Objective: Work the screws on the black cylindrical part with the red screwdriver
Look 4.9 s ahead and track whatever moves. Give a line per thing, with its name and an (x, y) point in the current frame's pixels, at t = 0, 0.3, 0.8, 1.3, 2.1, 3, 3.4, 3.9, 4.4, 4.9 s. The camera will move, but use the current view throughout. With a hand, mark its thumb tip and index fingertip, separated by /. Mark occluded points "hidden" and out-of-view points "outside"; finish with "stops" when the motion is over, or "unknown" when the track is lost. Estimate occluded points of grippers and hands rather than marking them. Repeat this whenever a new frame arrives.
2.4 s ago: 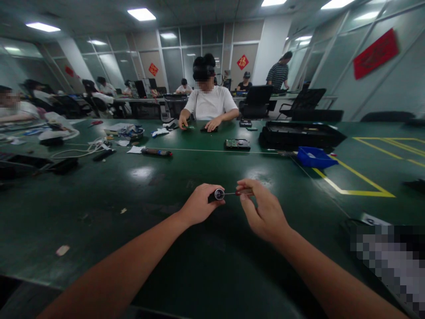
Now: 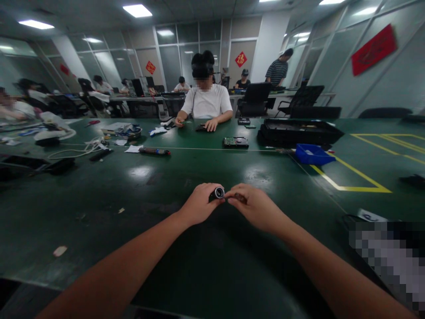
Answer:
black cylindrical part with silver rim: (216, 193) (218, 198) (220, 202) (212, 190) stops
red screwdriver: (238, 197) (238, 196) (238, 194) (244, 185) (236, 189) (237, 190) (241, 186) (243, 183) (253, 202) (262, 219)
small round metal insert: (226, 198) (223, 197) (219, 193) (216, 190) (214, 190) (215, 191) (216, 192) (216, 221) (215, 222) (220, 209)
left hand: (224, 199)/(224, 191) (229, 205)/(230, 196) (228, 210)/(230, 200) (220, 196)/(221, 186) stops
right hand: (231, 199)/(222, 198) (227, 197)/(223, 198) (224, 200)/(230, 200) (241, 181)/(238, 189) (237, 185)/(243, 195) (241, 187)/(234, 182) (249, 176)/(243, 180) (251, 180)/(248, 178) (219, 220)/(214, 220) (226, 223)/(222, 227)

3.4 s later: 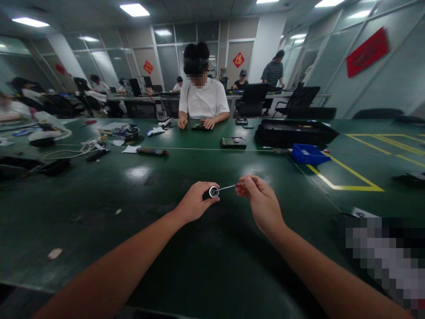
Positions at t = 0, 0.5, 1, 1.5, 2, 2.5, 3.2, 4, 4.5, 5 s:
red screwdriver: (238, 185) (240, 183) (250, 201) (259, 218) hidden hidden (240, 187) (234, 186) stops
small round metal insert: (214, 191) (214, 221) (212, 222) (218, 209) (222, 197) (219, 196) (214, 190) stops
left hand: (218, 198)/(219, 188) (218, 196)/(218, 186) (216, 193)/(216, 184) (217, 195)/(217, 186) (223, 202)/(223, 193) (225, 204)/(227, 195) (219, 197)/(219, 187) stops
right hand: (246, 176)/(240, 180) (248, 179)/(245, 178) (216, 220)/(211, 220) (224, 223)/(220, 226) (226, 196)/(219, 192) (222, 196)/(218, 196) (231, 186)/(229, 186) (239, 184)/(236, 182) (233, 186)/(238, 191) (238, 186)/(233, 184)

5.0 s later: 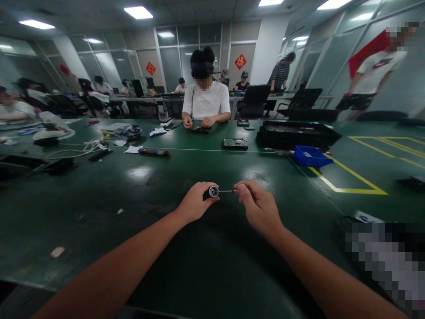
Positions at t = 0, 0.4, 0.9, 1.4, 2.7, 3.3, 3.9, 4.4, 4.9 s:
small round metal insert: (214, 191) (214, 192) (215, 192) (215, 192) (215, 192) (216, 193) (216, 194) (217, 195) (221, 197)
right hand: (239, 187)/(235, 186) (248, 178)/(242, 182) (243, 183)/(239, 183) (237, 186)/(238, 189) (241, 185)/(235, 183) (249, 177)/(242, 181) (247, 181)/(242, 183) (242, 184)/(239, 186) (242, 185)/(239, 185)

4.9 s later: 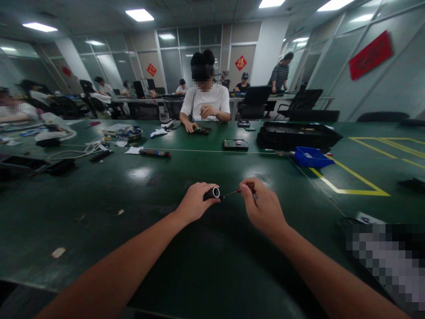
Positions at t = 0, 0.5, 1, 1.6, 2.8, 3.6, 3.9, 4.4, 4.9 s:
black cylindrical part with silver rim: (212, 193) (209, 185) (208, 187) (211, 191) (219, 202) (209, 188) (210, 189) (212, 191) (212, 192)
small round metal insert: (222, 198) (215, 203) (222, 202) (231, 202) (222, 201) (211, 187) (212, 187) (215, 190) (215, 191)
left hand: (220, 199)/(220, 188) (212, 189)/(213, 179) (214, 190)/(213, 185) (217, 196)/(218, 188) (226, 207)/(230, 201) (215, 192)/(215, 184) (216, 193)/(217, 186) (218, 197)/(220, 189) (218, 198)/(220, 190)
right hand: (243, 186)/(240, 186) (235, 194)/(231, 193) (222, 211)/(217, 207) (231, 201)/(227, 202) (226, 202)/(224, 199) (235, 187)/(231, 185) (251, 179)/(245, 176) (242, 183)/(239, 183) (238, 187)/(239, 189)

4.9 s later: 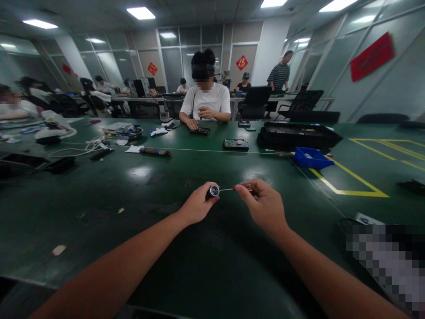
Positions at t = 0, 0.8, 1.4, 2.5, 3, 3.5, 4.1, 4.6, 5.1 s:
right hand: (238, 186)/(239, 188) (246, 179)/(240, 182) (244, 181)/(240, 183) (244, 182)/(240, 183) (245, 183)/(241, 184) (233, 190)/(243, 200) (235, 192)/(233, 190) (238, 189)/(235, 184) (242, 189)/(238, 177)

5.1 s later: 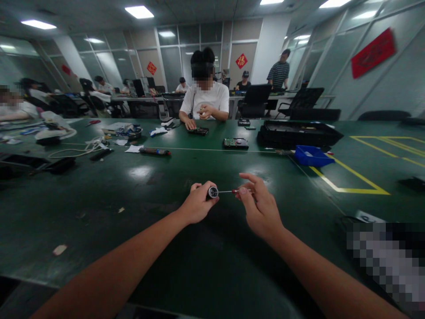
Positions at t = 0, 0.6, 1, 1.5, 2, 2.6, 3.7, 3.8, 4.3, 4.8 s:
red screwdriver: (235, 191) (236, 193) (236, 193) (236, 192) (236, 193) (242, 185) (235, 188) (235, 189) (236, 191) (242, 186)
right hand: (242, 188)/(238, 176) (239, 187)/(232, 184) (240, 187)/(233, 184) (241, 188)/(236, 183) (241, 187)/(235, 185) (251, 176)/(245, 180) (240, 185)/(236, 184) (240, 185)/(236, 186) (242, 187)/(238, 185) (251, 176)/(245, 181)

